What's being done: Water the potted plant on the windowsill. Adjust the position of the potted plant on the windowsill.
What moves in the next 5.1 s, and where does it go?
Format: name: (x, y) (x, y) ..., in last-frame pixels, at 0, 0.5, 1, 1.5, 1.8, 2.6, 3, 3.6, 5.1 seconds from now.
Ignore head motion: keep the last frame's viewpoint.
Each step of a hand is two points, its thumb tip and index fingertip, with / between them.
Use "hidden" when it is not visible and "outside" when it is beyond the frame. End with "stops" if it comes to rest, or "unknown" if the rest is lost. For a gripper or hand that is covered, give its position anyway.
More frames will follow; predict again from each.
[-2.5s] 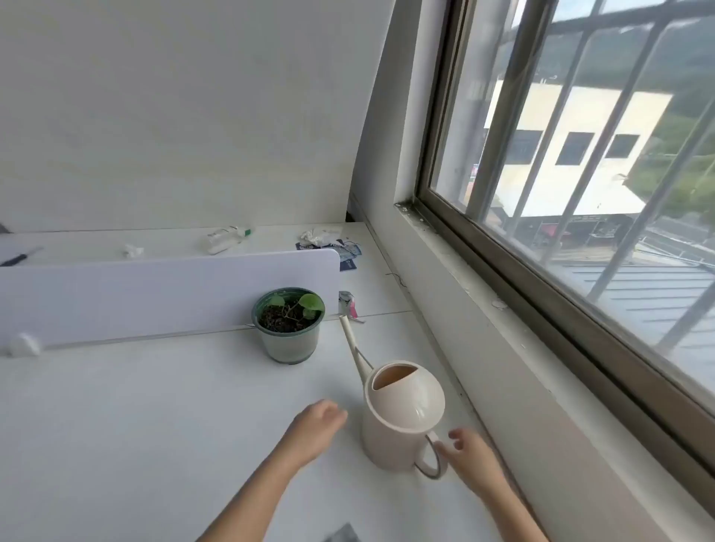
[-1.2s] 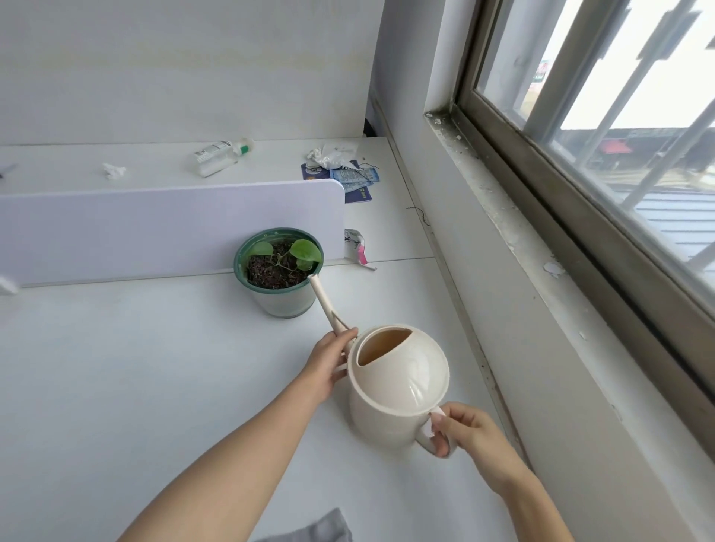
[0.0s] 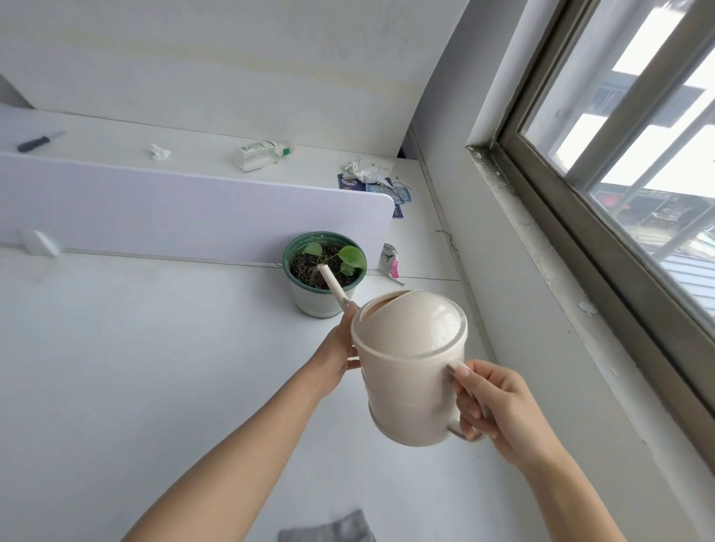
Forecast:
cream watering can: (409, 364) (433, 345) (405, 352) (352, 382) (296, 410) (214, 451) (227, 445) stops
left hand: (351, 297)/(379, 314) (383, 270)/(405, 294) (346, 283)/(367, 305) (278, 312)/(308, 327) (211, 353)/(238, 361) (138, 419)/(147, 436) (190, 359)/(175, 384) (287, 250)/(291, 255) (288, 246)/(290, 253)
right hand: (444, 372)/(458, 393) (467, 360)/(470, 378) (438, 362)/(444, 382) (396, 429)/(397, 436) (348, 466)/(344, 465) (260, 503)/(264, 504) (340, 368)/(340, 366) (362, 292)/(364, 279) (359, 270)/(354, 271)

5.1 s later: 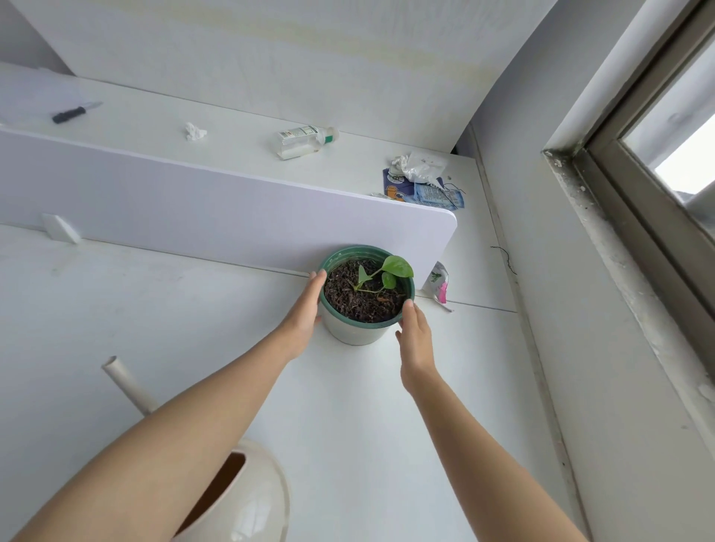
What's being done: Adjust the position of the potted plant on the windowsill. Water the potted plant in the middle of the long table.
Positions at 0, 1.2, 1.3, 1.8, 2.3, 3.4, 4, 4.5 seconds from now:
cream watering can: (237, 498) (243, 483) (239, 486) outside outside hidden hidden hidden
left hand: (325, 267)/(326, 268) (170, 418)/(176, 419) (150, 433)/(161, 430) outside unknown
right hand: (407, 302)/(398, 298) outside outside outside outside unknown

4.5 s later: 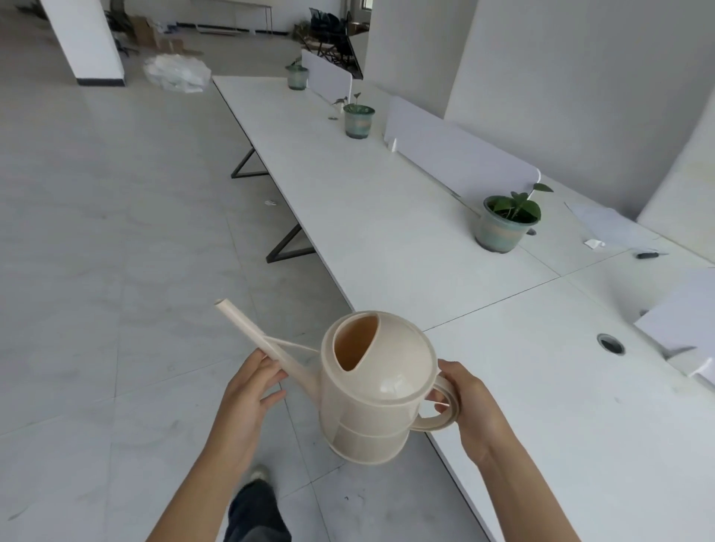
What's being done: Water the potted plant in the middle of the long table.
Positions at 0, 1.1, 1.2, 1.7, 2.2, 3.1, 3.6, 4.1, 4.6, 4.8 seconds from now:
cream watering can: (375, 386) (388, 265) (392, 259) (422, 240) (453, 244) (480, 262) (499, 271) (496, 255) (495, 266) (498, 269)
left hand: (275, 356)/(283, 334) (343, 204)/(350, 200) (352, 199)/(357, 196) (401, 181)/(410, 182) (449, 171)/(462, 181) (486, 194)/(491, 210) (507, 202)/(512, 217) (502, 192)/(503, 203) (504, 200)/(506, 216) (509, 202)/(507, 217)
right hand: (436, 362)/(430, 380) (417, 248)/(411, 245) (420, 242)/(414, 238) (432, 205)/(427, 210) (447, 199)/(434, 202) (484, 205)/(470, 225) (504, 209)/(489, 226) (501, 197)/(488, 216) (501, 205)/(485, 219) (502, 210)/(484, 217)

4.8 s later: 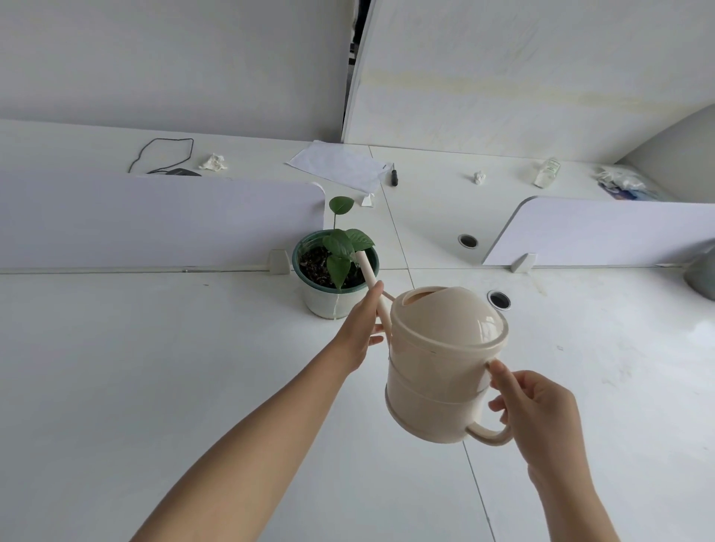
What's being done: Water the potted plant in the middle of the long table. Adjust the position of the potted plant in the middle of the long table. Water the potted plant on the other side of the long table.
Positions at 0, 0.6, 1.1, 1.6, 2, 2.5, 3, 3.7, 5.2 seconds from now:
cream watering can: (442, 363) (403, 416) (326, 463) (311, 474) stops
left hand: (383, 282)/(397, 301) (319, 347)/(332, 342) (205, 451)/(218, 427) (186, 476)/(197, 447) (167, 466)/(180, 460) (279, 265)/(281, 265) (295, 248)/(299, 253) (275, 259)/(289, 254) (86, 498)/(90, 492)
right hand: (490, 357)/(485, 392) (462, 451)/(451, 468) (393, 498)/(394, 508) (373, 493)/(377, 512) (399, 429)/(385, 436) (394, 302)/(388, 289) (379, 254)/(383, 253) (379, 255)/(364, 255) (368, 491)/(356, 506)

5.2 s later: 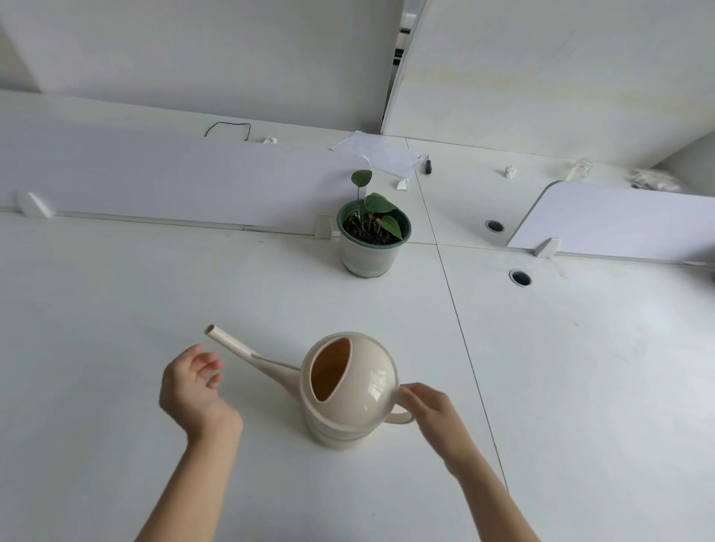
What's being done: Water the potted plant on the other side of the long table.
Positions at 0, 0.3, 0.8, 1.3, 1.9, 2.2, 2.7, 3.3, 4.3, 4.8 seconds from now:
cream watering can: (346, 389) (349, 388) (351, 384) (321, 412) outside outside outside outside outside outside
left hand: (194, 355)/(199, 349) (250, 344)/(232, 335) (259, 350)/(249, 335) (174, 411)/(159, 382) outside unknown
right hand: (397, 389)/(387, 399) (398, 397)/(390, 405) (397, 401)/(398, 418) (383, 428)/(389, 447) outside outside outside outside outside outside

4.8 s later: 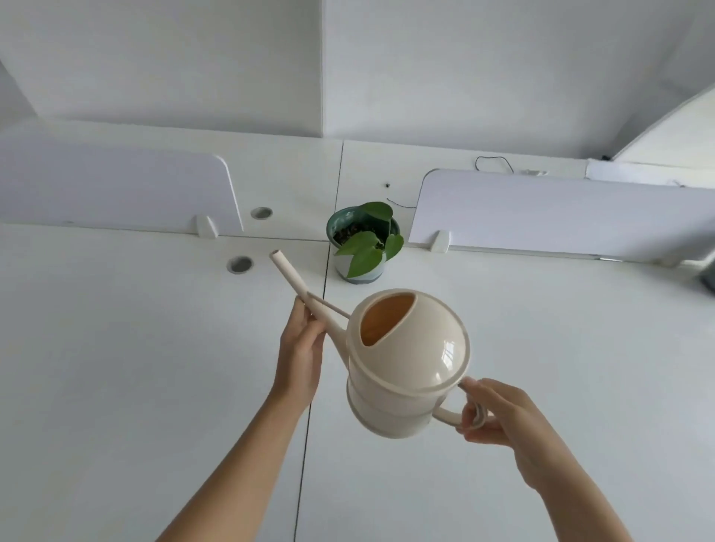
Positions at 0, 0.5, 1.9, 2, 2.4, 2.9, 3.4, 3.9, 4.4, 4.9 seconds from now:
cream watering can: (403, 362) (374, 328) (395, 294) (398, 294) (395, 298) (382, 293) (393, 297) (401, 307) (366, 329) (328, 382)
left hand: (329, 315)/(333, 302) (343, 268)/(351, 262) (373, 237)/(383, 241) (376, 236)/(386, 241) (374, 241)/(383, 253) (363, 239)/(366, 251) (374, 240)/(381, 260) (382, 244)/(388, 263) (329, 263)/(339, 273) (259, 332)/(265, 332)
right hand: (454, 377)/(470, 414) (409, 351)/(404, 382) (423, 307)/(413, 323) (426, 305)/(416, 322) (421, 305)/(412, 324) (410, 297)/(399, 314) (418, 300)/(408, 317) (425, 311)/(413, 324) (410, 335)/(394, 366) (384, 374)/(377, 414)

